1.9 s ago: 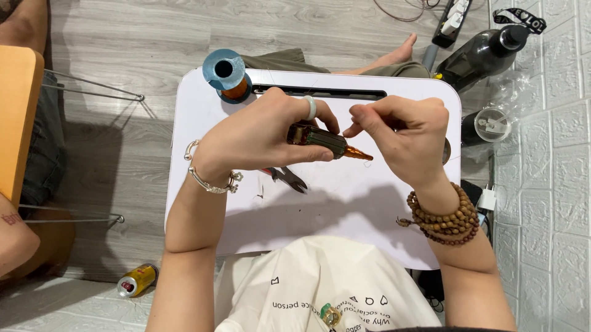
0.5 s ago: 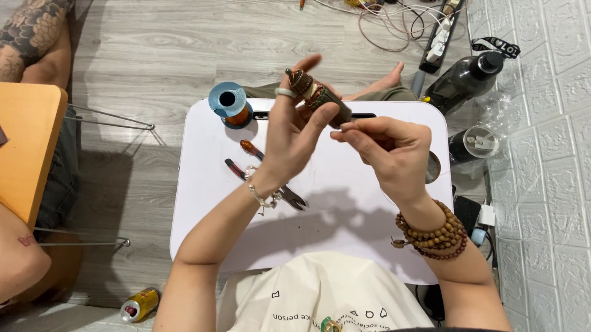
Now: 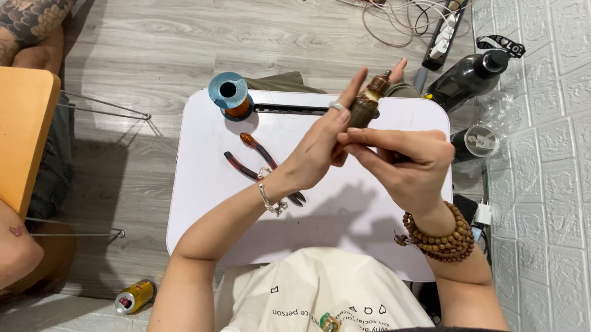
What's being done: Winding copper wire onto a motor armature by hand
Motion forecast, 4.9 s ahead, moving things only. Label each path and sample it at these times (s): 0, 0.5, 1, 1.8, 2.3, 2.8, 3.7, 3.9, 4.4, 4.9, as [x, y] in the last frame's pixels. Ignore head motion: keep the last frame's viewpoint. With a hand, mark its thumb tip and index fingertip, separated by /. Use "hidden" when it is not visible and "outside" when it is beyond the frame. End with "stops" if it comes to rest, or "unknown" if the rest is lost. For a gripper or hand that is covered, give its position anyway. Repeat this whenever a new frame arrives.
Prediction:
motor armature: [360, 114] [371, 131] [364, 135] [364, 134] [361, 133] [362, 134] [359, 143] [352, 147] [339, 148] [339, 139]
thin copper wire strand: hidden hidden [374, 127] [376, 120] [390, 123] [404, 126] [401, 134] [393, 144] [404, 129] [390, 126]
left hand: [345, 112]/[363, 67] [347, 161]/[389, 96] [351, 167]/[385, 93] [360, 157]/[384, 94] [357, 153]/[380, 93] [355, 154]/[379, 102] [352, 160]/[379, 122] [367, 155]/[380, 134] [362, 155]/[364, 142] [361, 138]/[351, 118]
right hand: [353, 149]/[354, 133] [361, 143]/[370, 129] [370, 144]/[380, 130] [378, 135]/[382, 123] [392, 131]/[395, 117] [425, 116]/[429, 114] [426, 111]/[432, 119] [422, 116]/[428, 128] [413, 121]/[422, 113] [379, 155]/[376, 148]

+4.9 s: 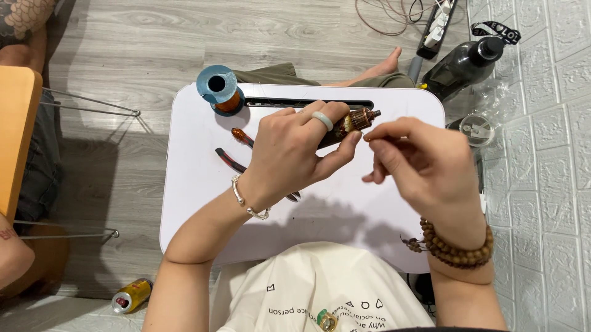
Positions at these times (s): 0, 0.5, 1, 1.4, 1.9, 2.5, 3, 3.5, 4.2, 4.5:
motor armature: [332, 133] [332, 125] [332, 130] [328, 138] [328, 146] [340, 128] [340, 135] stops
thin copper wire strand: [384, 118] [370, 116] [378, 118] [381, 122] hidden hidden [360, 137] [357, 138] [353, 138] hidden
left hand: [355, 132]/[344, 111] [353, 124]/[335, 110] [353, 131]/[340, 114] [356, 138]/[337, 125] [354, 151]/[346, 133] [354, 131]/[368, 108] [352, 139]/[373, 114] [352, 138]/[373, 116] [340, 127]/[366, 111] [337, 122]/[367, 109]
right hand: [374, 149]/[370, 141] [372, 122]/[375, 120] [386, 117]/[388, 118] [390, 121]/[394, 121] [378, 138]/[378, 133] [377, 131]/[375, 127] [368, 144]/[363, 140] [364, 148]/[357, 145] [361, 145]/[352, 145] [357, 145]/[348, 150]

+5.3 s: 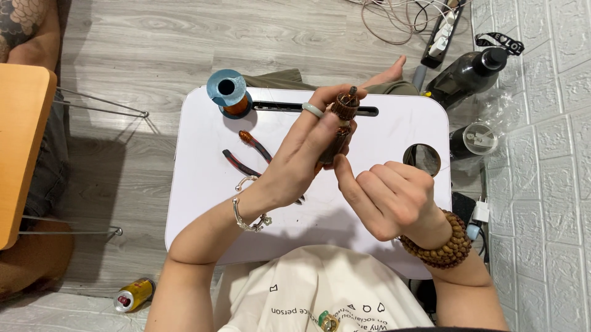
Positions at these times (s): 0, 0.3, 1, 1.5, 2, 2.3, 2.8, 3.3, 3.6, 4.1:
motor armature: [337, 132] [332, 121] [347, 155] [343, 143] [343, 150] [342, 153] [333, 145] [336, 149] [347, 161] [348, 161]
thin copper wire strand: hidden hidden [404, 129] [403, 113] [408, 114] [407, 115] [376, 125] [405, 121] [421, 131] [424, 148]
left hand: [335, 117]/[359, 89] [343, 128]/[352, 88] [362, 163]/[378, 139] [357, 152]/[368, 132] [357, 157]/[371, 141] [357, 163]/[372, 142] [347, 152]/[367, 125] [348, 160]/[368, 136] [360, 170]/[377, 149] [361, 169]/[377, 148]
right hand: [349, 159]/[342, 160] [352, 163]/[352, 162] [418, 104]/[451, 59] [438, 86]/[456, 135] [444, 84]/[463, 141] [433, 90]/[448, 134] [384, 128]/[422, 146] [432, 120]/[437, 149] [466, 110]/[479, 151] [484, 129]/[503, 174]

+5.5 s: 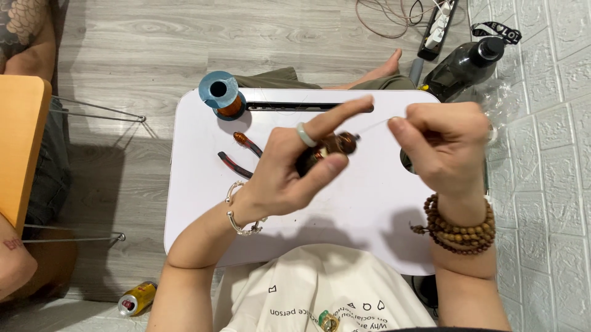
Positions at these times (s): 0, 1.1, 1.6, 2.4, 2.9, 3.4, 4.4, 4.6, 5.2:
motor armature: [319, 152] [290, 127] [301, 137] [317, 159] [306, 139] [317, 143] [322, 148] [320, 147] [309, 145]
thin copper wire strand: [374, 125] [357, 135] [382, 160] [378, 151] [348, 129] [348, 145] [334, 151] [331, 150] hidden
left hand: [345, 161]/[364, 108] [312, 132]/[323, 103] [324, 141]/[337, 117] [338, 160]/[352, 132] [328, 141]/[340, 115] [325, 146]/[351, 121] [315, 142]/[347, 125] [313, 139]/[346, 122] [326, 151]/[340, 122]

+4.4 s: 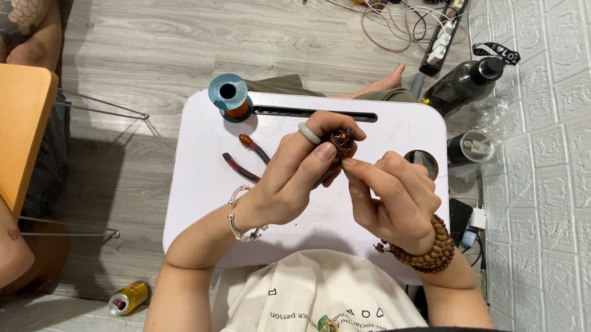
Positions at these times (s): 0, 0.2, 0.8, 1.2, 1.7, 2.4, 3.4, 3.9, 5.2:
motor armature: [333, 155] [332, 154] [321, 151] [316, 141] [308, 126] [293, 134] [301, 136] [291, 137] [318, 157]
left hand: [328, 148]/[359, 134] [326, 145]/[358, 131] [337, 157]/[352, 131] [337, 144]/[347, 125] [327, 126]/[335, 106] [299, 107]/[301, 84] [310, 126]/[293, 89] [292, 119]/[270, 86] [350, 168]/[313, 129]
right hand: [355, 165]/[352, 161] [354, 159]/[346, 161] [348, 162]/[341, 163] [341, 164]/[334, 165] [325, 170]/[321, 171] [312, 175]/[306, 176] [318, 178]/[316, 179] [304, 171]/[308, 186] [319, 177]/[320, 157]

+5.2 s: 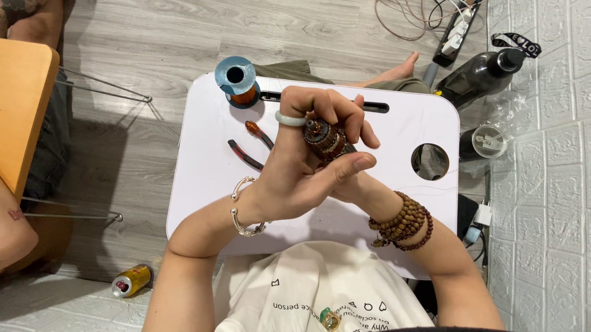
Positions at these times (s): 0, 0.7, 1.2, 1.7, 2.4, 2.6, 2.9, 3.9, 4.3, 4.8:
motor armature: [334, 148] [322, 115] [325, 117] [340, 123] [370, 125] [377, 128] [383, 131] [365, 113] [368, 123] [378, 136]
thin copper wire strand: hidden [352, 133] [349, 140] [346, 147] [364, 153] [367, 156] [371, 156] [352, 163] [359, 165] [365, 168]
left hand: [367, 161]/[332, 117] [346, 108]/[324, 69] [355, 102]/[341, 57] [346, 131]/[349, 60] [364, 145]/[395, 77] [369, 148]/[401, 91] [365, 142]/[400, 94] [345, 116]/[382, 64] [344, 126]/[388, 75] [368, 159]/[396, 93]
right hand: [329, 169]/[330, 148] [362, 136]/[362, 134] [346, 150]/[341, 145] [355, 152]/[355, 149] [371, 152]/[374, 152] [374, 152]/[380, 154] [379, 147]/[383, 150] [368, 179]/[370, 177] [377, 170]/[381, 174] [375, 166]/[377, 170]

